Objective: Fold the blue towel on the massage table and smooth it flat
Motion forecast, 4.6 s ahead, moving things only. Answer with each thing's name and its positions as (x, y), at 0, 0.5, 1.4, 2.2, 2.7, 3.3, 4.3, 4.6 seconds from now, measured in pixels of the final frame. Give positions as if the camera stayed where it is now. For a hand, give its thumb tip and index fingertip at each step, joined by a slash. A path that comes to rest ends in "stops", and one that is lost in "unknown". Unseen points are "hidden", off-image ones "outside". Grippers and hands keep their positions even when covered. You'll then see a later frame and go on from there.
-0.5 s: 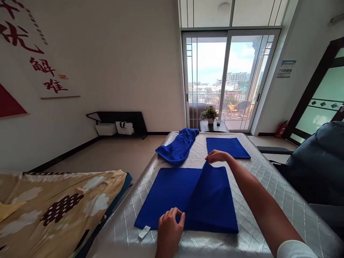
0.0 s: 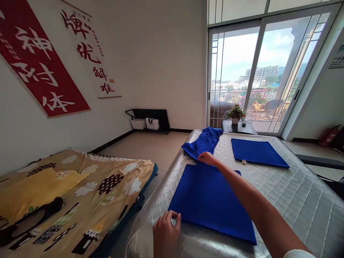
blue towel with white tag: (210, 202) (199, 204) (205, 200) (246, 181) (270, 174) (273, 193) (231, 195) (231, 192)
left hand: (178, 214)/(178, 222) (161, 215)/(163, 219) (167, 212)/(164, 208) (211, 164)/(203, 160) (232, 155)/(220, 152) unknown
right hand: (198, 160)/(197, 160) (184, 164)/(185, 164) (199, 159)/(196, 158) (289, 154)/(281, 151) (310, 152)/(303, 149) outside (214, 171)/(208, 165) (257, 209)/(254, 210)

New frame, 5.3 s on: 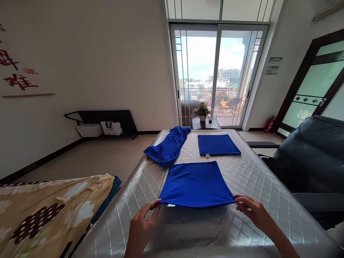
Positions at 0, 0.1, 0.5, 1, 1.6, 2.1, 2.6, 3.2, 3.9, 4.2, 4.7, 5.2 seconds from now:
blue towel with white tag: (196, 185) (198, 184) (202, 217) (205, 161) (203, 186) (202, 190) (202, 192) stops
left hand: (161, 206)/(161, 201) (159, 204)/(158, 199) (152, 188)/(152, 182) (164, 148)/(162, 146) (172, 208)/(173, 211) (167, 216)/(169, 216) (165, 221)/(168, 220) (164, 225)/(167, 223) (194, 213)/(196, 211) (234, 210)/(232, 195) (231, 210)/(227, 193) (212, 211)/(206, 193)
right hand: (239, 206)/(235, 205) (246, 204)/(242, 200) (262, 191)/(258, 183) (248, 149)/(246, 146) (240, 211)/(237, 212) (243, 216)/(239, 217) (243, 220)/(239, 220) (244, 225)/(239, 225) (225, 210)/(227, 196) (230, 213)/(226, 198) (227, 211)/(226, 197) (225, 210)/(227, 196)

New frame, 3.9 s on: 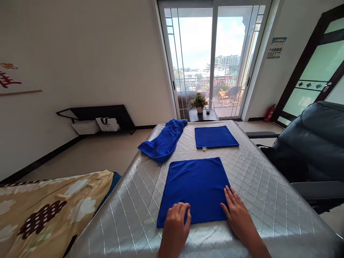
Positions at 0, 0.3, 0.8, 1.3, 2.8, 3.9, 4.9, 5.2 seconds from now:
left hand: (188, 210)/(191, 207) (229, 205)/(228, 189) (227, 204)/(223, 187) (208, 205)/(202, 187) (180, 206)/(170, 192) (218, 182)/(212, 171) (187, 183)/(181, 172) (183, 181)/(177, 171)
right hand: (221, 204)/(224, 190) (226, 206)/(222, 192) (223, 205)/(222, 191) (221, 204)/(223, 190) (214, 178)/(217, 168) stops

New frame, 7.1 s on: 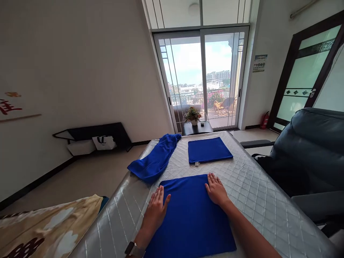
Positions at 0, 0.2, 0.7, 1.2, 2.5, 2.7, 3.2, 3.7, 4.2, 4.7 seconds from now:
left hand: (170, 197)/(165, 187) (197, 196)/(195, 183) (214, 184)/(210, 175) (202, 185)/(196, 177) (174, 187)/(168, 179) (174, 187)/(168, 180) (172, 187)/(165, 180) (171, 188)/(166, 179) (170, 188)/(165, 180) (205, 183)/(201, 173)

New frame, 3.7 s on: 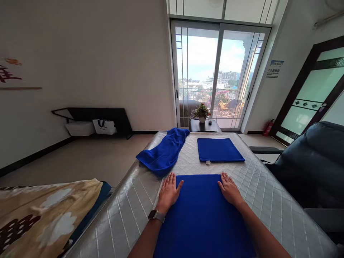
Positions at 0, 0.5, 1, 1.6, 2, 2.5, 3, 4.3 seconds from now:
left hand: (182, 183)/(175, 173) (180, 182)/(174, 174) (220, 183)/(214, 172) (230, 185)/(223, 175) (226, 184)/(220, 174) (220, 183)/(216, 174) (204, 182)/(200, 173) (179, 182)/(177, 174)

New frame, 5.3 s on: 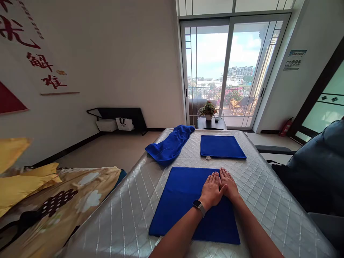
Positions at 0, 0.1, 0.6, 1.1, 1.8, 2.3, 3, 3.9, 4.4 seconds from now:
left hand: (224, 185)/(219, 174) (224, 185)/(218, 174) (215, 186)/(209, 174) (191, 184)/(186, 174) (181, 182)/(175, 173) (181, 181)/(175, 172) (174, 174)/(174, 171) (176, 175)/(173, 169) (177, 173)/(174, 167)

